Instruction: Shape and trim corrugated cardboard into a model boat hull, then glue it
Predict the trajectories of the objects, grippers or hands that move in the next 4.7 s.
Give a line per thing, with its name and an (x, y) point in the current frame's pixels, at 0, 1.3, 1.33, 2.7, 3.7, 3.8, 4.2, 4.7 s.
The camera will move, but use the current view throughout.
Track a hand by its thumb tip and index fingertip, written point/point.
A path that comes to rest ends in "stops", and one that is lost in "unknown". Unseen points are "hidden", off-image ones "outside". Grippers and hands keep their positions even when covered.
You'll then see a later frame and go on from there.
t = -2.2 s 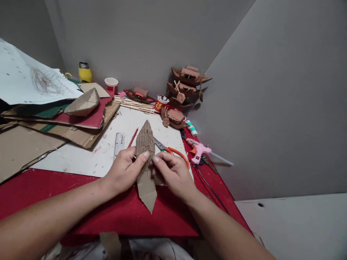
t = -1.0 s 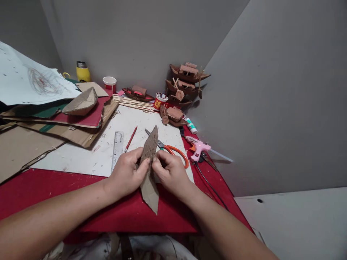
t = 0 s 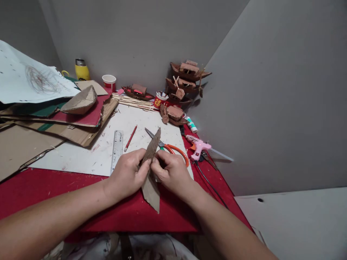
pointed corrugated cardboard strip: (150, 168) (146, 163) (146, 163) (140, 157) (143, 168) (144, 168) (136, 157) (139, 164)
left hand: (148, 162)/(151, 165) (149, 154)/(153, 152) (149, 154)/(153, 152) (144, 148)/(146, 144) (151, 159)/(153, 157) (151, 159)/(154, 157) (145, 146)/(142, 147) (146, 152)/(145, 154)
right hand: (154, 161)/(159, 169) (155, 156)/(158, 161) (154, 156)/(157, 160) (158, 156)/(159, 160) (150, 163)/(148, 153) (150, 164)/(147, 153) (147, 159)/(147, 160) (146, 157)/(148, 163)

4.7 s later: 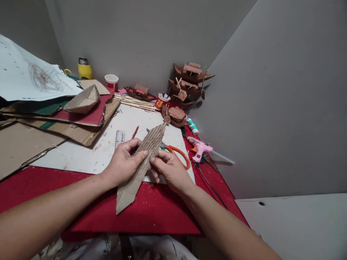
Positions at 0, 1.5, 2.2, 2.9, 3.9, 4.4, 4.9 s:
pointed corrugated cardboard strip: (142, 164) (158, 151) (160, 151) (168, 146) (180, 151) (179, 153) (181, 158)
left hand: (149, 152)/(148, 154) (148, 156)/(150, 153) (146, 151)/(152, 159) (146, 153)/(143, 157) (152, 160)/(144, 172) (149, 158)/(147, 161) (147, 162)/(144, 165)
right hand: (149, 157)/(150, 164) (157, 152)/(155, 164) (163, 148)/(161, 161) (160, 148)/(157, 164) (159, 159)/(151, 160) (158, 158)/(150, 164) (155, 166)/(146, 159)

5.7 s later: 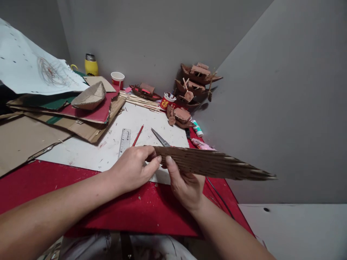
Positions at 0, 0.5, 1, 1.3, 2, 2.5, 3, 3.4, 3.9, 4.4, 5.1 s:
pointed corrugated cardboard strip: (198, 162) (196, 164) (196, 170) (198, 155) (165, 152) (150, 134) (156, 136) (163, 129) (159, 132) (152, 128) (165, 126)
left hand: (158, 158)/(154, 166) (155, 159)/(152, 166) (154, 159)/(153, 168) (147, 141)/(143, 153) (156, 144)/(172, 173) (143, 128)/(163, 148) (150, 139)/(163, 152) (153, 143)/(164, 154) (152, 141)/(164, 155) (143, 134)/(158, 148) (153, 146)/(162, 156)
right hand: (166, 162)/(163, 159) (163, 166)/(160, 156) (161, 167)/(159, 157) (173, 156)/(166, 167) (166, 151)/(166, 164) (169, 155)/(168, 165) (147, 172)/(148, 177) (146, 173)/(149, 178) (148, 177)/(149, 178) (148, 176)/(149, 177) (147, 178)/(151, 181)

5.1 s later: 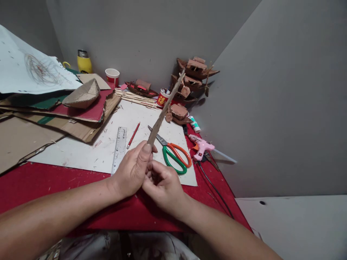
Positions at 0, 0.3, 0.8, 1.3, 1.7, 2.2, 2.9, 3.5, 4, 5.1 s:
pointed corrugated cardboard strip: (159, 123) (157, 123) (155, 129) (153, 125) (161, 124) (150, 132) (144, 129) (153, 126) (146, 123) (166, 123)
left hand: (147, 144)/(157, 154) (146, 144)/(157, 154) (147, 142)/(160, 154) (142, 137)/(156, 150) (148, 143)/(159, 154) (152, 140)/(162, 150) (136, 129)/(153, 143) (147, 139)/(160, 148) (139, 132)/(155, 143) (153, 151)/(163, 155)
right hand: (142, 177)/(145, 180) (143, 178)/(145, 181) (145, 182)/(147, 178) (143, 177)/(149, 178) (143, 176)/(145, 181) (148, 169)/(151, 179) (134, 214)/(144, 213) (147, 167)/(150, 174) (144, 166)/(150, 178) (149, 176)/(147, 177)

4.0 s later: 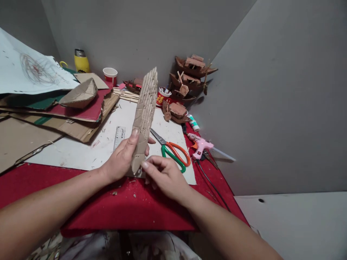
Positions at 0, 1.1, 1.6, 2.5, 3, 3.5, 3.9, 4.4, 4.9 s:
pointed corrugated cardboard strip: (144, 123) (164, 122) (164, 115) (131, 116) (171, 108) (206, 134) (134, 107) (200, 119) (146, 107)
left hand: (137, 131)/(153, 142) (150, 151)/(161, 155) (150, 154)/(160, 151) (131, 126)/(146, 136) (150, 160)/(161, 150) (159, 179)/(169, 162) (136, 141)/(151, 139) (158, 169)/(164, 154) (155, 155)/(157, 158)
right hand: (142, 166)/(148, 178) (147, 175)/(145, 176) (142, 164)/(147, 181) (134, 176)/(139, 189) (140, 166)/(142, 186) (143, 171)/(143, 189) (145, 165)/(144, 173) (142, 164)/(145, 183) (152, 165)/(150, 173)

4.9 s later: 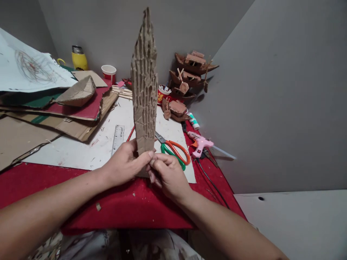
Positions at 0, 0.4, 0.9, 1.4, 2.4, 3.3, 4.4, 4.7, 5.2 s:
pointed corrugated cardboard strip: (145, 105) (138, 107) (131, 103) (144, 108) (149, 111) (161, 113) (174, 131) (172, 136) (169, 128)
left hand: (154, 154)/(156, 156) (153, 156)/(154, 160) (148, 144)/(146, 140) (148, 153)/(153, 150) (150, 152)/(155, 148) (153, 156)/(157, 149) (146, 157)/(148, 161) (147, 158)/(148, 165) (148, 148)/(146, 156)
right hand: (151, 163)/(149, 172) (152, 159)/(150, 168) (139, 188)/(137, 194) (151, 152)/(149, 153) (152, 146)/(153, 151) (151, 159)/(145, 148) (150, 156)/(147, 157) (152, 155)/(151, 159) (167, 143)/(166, 151)

